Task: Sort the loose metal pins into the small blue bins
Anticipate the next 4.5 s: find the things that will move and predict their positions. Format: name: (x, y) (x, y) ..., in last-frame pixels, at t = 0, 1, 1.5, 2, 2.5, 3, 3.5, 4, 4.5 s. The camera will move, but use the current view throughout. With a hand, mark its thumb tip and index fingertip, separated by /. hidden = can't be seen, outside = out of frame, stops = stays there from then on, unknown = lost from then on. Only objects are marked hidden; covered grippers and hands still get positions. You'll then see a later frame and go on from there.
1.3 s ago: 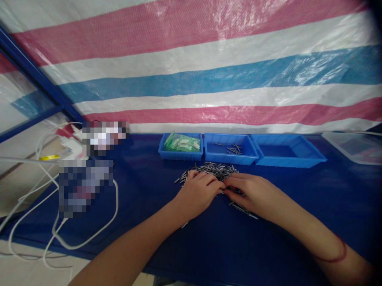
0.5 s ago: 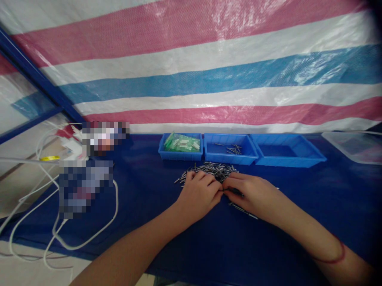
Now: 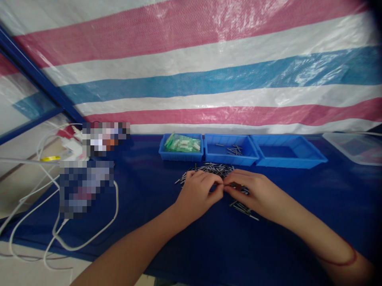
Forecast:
left hand: (221, 188)/(221, 188) (211, 177)/(214, 177) (221, 188)/(222, 187) (222, 190)/(223, 185) (223, 183)/(223, 184) (226, 186)/(226, 187) (220, 180)/(218, 179) (208, 179)/(216, 178) (214, 184)/(220, 184)
right hand: (227, 188)/(223, 191) (234, 189)/(232, 191) (230, 191)/(228, 193) (229, 185)/(228, 189) (228, 179)/(229, 175) (226, 183)/(222, 182) (228, 180)/(222, 182) (246, 152)/(239, 158) (229, 191)/(230, 197)

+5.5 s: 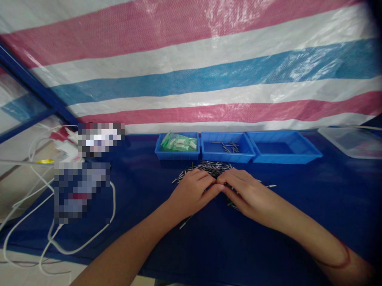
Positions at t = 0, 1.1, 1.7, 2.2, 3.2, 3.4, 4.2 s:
thin metal pin: hidden (217, 179) (235, 140) hidden hidden hidden hidden
thin metal pin: hidden hidden hidden hidden (215, 180) (216, 180) (222, 156)
left hand: (223, 188)/(217, 190) (223, 185)/(221, 187) (210, 176)/(214, 170) (202, 175)/(209, 174) (220, 187)/(220, 189) (221, 187)/(222, 188) (217, 179)/(218, 178)
right hand: (222, 187)/(219, 191) (223, 182)/(217, 179) (240, 146)/(236, 144) (223, 181)/(217, 178) (218, 184)/(215, 184) (220, 184)/(215, 183) (227, 163)/(222, 165)

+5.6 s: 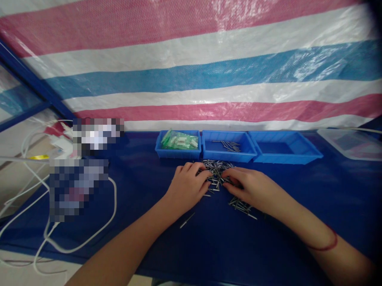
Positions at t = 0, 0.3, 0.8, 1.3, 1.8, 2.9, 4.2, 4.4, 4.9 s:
thin metal pin: hidden hidden hidden hidden hidden (219, 174) (237, 143) hidden hidden
left hand: (209, 182)/(211, 178) (208, 178)/(209, 178) (210, 182)/(211, 181) (212, 185)/(211, 184) (211, 185)/(212, 185) (219, 181)/(218, 181) (218, 179)/(217, 171) (221, 185)/(222, 179) (235, 206)/(242, 202)
right hand: (227, 184)/(223, 181) (228, 181)/(225, 182) (222, 184)/(217, 181) (219, 186)/(217, 189) (218, 188)/(216, 190) (222, 175)/(223, 175) (241, 148)/(234, 152) (244, 145)/(236, 146) (235, 159)/(230, 162)

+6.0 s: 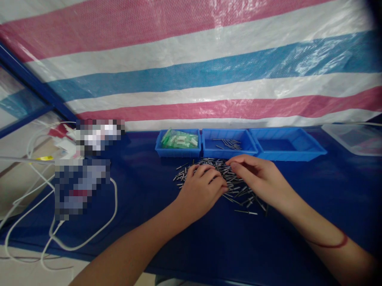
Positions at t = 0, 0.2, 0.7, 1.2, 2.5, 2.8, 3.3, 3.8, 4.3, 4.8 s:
thin metal pin: hidden (221, 174) (219, 171) (218, 173) (240, 141) hidden hidden hidden hidden hidden
left hand: (227, 189)/(224, 188) (221, 180)/(219, 181) (219, 175)/(220, 175) (224, 179)/(224, 180) (209, 170)/(215, 165) (217, 179)/(226, 174) (222, 188)/(222, 187) (222, 184)/(219, 184) (222, 189)/(221, 190) (221, 183)/(220, 183)
right hand: (230, 164)/(226, 167) (224, 174)/(220, 173) (223, 174)/(219, 173) (223, 178)/(217, 176) (241, 148)/(236, 150) (240, 152)/(235, 152) (229, 164)/(226, 166) (228, 166)/(224, 168) (226, 167)/(223, 169) (226, 168)/(223, 171)

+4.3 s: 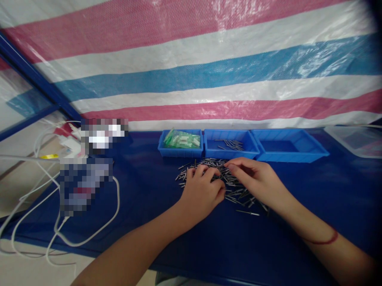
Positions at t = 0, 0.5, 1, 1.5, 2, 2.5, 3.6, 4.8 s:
left hand: (224, 188)/(223, 189) (223, 183)/(222, 183) (220, 175)/(224, 174) (219, 172)/(218, 171) (220, 173)/(220, 173) (219, 172)/(221, 171) (220, 184)/(224, 183) (220, 174)/(220, 174)
right hand: (228, 167)/(225, 169) (228, 167)/(225, 171) (222, 174)/(221, 180) (220, 175)/(219, 181) (219, 175)/(220, 184) (223, 173)/(224, 172) (239, 153)/(233, 146) (222, 177)/(219, 184)

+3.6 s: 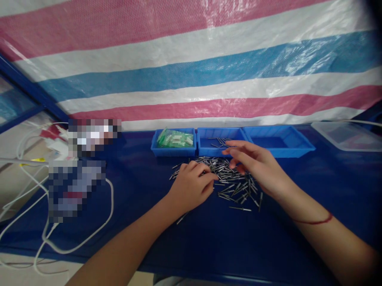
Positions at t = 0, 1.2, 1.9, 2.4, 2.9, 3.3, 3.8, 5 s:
thin metal pin: hidden (214, 173) (217, 171) (225, 155) hidden hidden hidden hidden
left hand: (212, 182)/(216, 181) (212, 172)/(212, 172) (212, 172)/(216, 173) (208, 167)/(211, 164) (222, 187)/(224, 182) (227, 199)/(229, 193) (225, 194)/(223, 191) (219, 191)/(219, 191)
right hand: (230, 151)/(225, 145) (214, 175)/(212, 182) (219, 179)/(216, 175) (224, 155)/(224, 168) (243, 135)/(234, 140) (234, 150)/(230, 149) (229, 157)/(226, 157) (224, 162)/(222, 162)

